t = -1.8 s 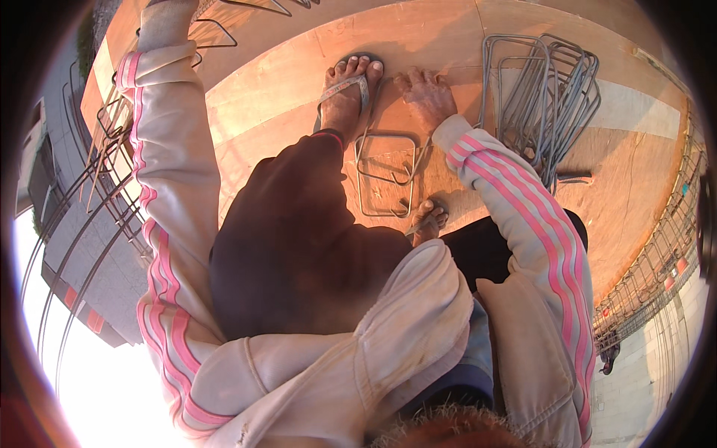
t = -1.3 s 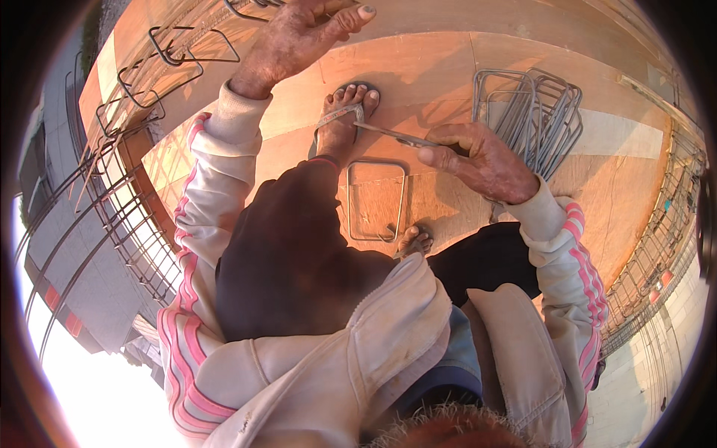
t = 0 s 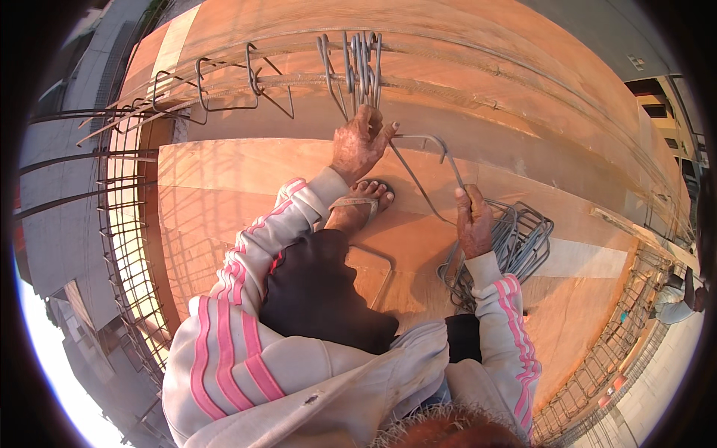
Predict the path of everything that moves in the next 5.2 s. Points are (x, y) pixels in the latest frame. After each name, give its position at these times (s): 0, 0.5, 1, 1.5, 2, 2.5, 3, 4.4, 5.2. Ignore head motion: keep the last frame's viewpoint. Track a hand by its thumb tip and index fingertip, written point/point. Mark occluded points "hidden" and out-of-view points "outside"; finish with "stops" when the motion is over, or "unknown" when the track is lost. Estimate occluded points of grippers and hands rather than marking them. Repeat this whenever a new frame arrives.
rectangular steel rebar stirrup: (429, 179) (444, 177) (473, 187) (473, 164) (452, 168) (458, 157) (456, 151) (467, 89) (439, 96)
left hand: (398, 125)/(383, 127) (403, 100)/(393, 103) (460, 182)/(451, 170) (448, 154)/(448, 149) (427, 126)/(415, 133) (431, 118)/(426, 136) (445, 92)/(435, 54) (466, 32)/(453, 44) unknown
right hand: (459, 192)/(458, 197) (461, 193)/(458, 202) (464, 191)/(453, 181) (496, 161)/(498, 152) (492, 137)/(488, 148) (502, 169)/(481, 164) (462, 184)/(438, 194) (493, 123)/(455, 115) (392, 242)/(397, 234)

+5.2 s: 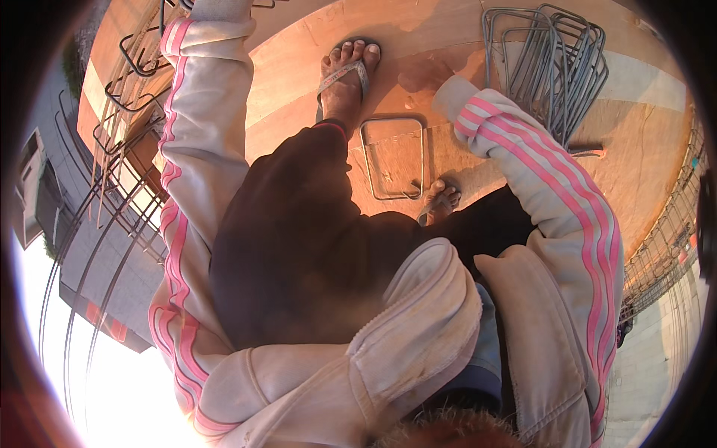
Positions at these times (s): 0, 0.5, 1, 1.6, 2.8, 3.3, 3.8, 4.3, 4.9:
rectangular steel rebar stirrup: (393, 158) (414, 123) outside outside outside outside outside outside outside
right hand: (410, 97)/(413, 86) (435, 98)/(430, 89) (625, 51)/(614, 37) (495, 121)/(485, 105) outside outside outside outside outside

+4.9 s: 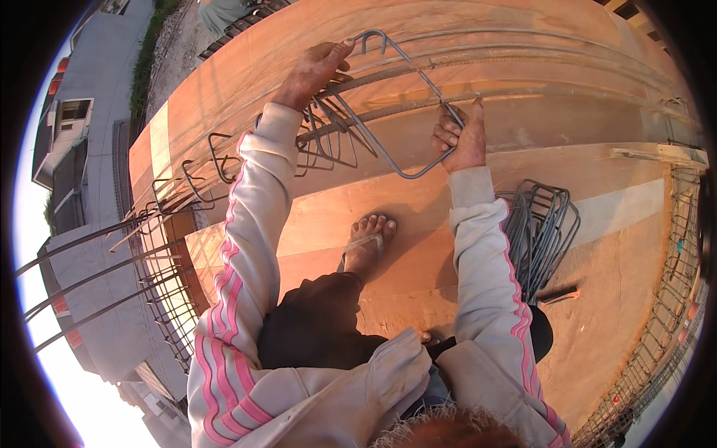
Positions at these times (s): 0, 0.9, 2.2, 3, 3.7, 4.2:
rectangular steel rebar stirrup: (394, 105) (381, 114) (340, 122) stops
rectangular steel rebar stirrup: hidden hidden (515, 212) (467, 197) (438, 170) (404, 173)
left hand: (346, 39)/(345, 49) (375, 93)/(348, 66) (437, 177)/(436, 178) (424, 140)/(416, 124) (420, 178)/(421, 178) (382, 145)/(384, 156)
right hand: (471, 100)/(441, 109) (525, 153)/(517, 162) (578, 233)/(567, 231) (502, 224)/(495, 235) (488, 155)/(480, 153) (455, 118)/(454, 131)

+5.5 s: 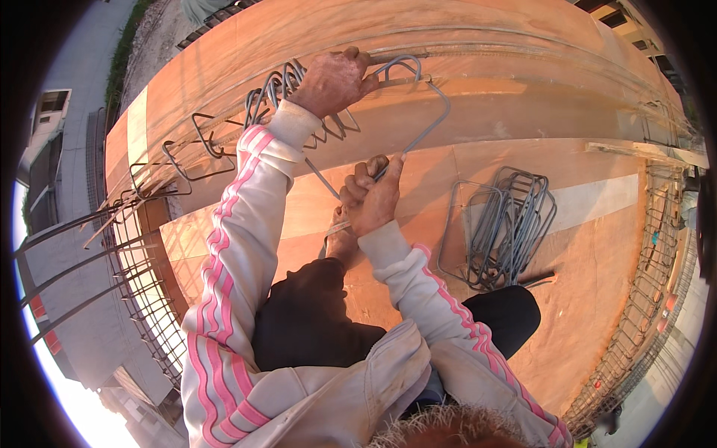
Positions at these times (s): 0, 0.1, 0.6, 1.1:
rectangular steel rebar stirrup: (379, 132) (378, 132) (383, 89) (390, 79)
left hand: (378, 81)/(360, 64) (375, 78)/(358, 67) (360, 59)/(360, 46) (381, 31)/(374, 42)
right hand: (405, 154)/(374, 171) (401, 152)/(372, 169) (439, 101)/(411, 118) (430, 93)/(412, 97)

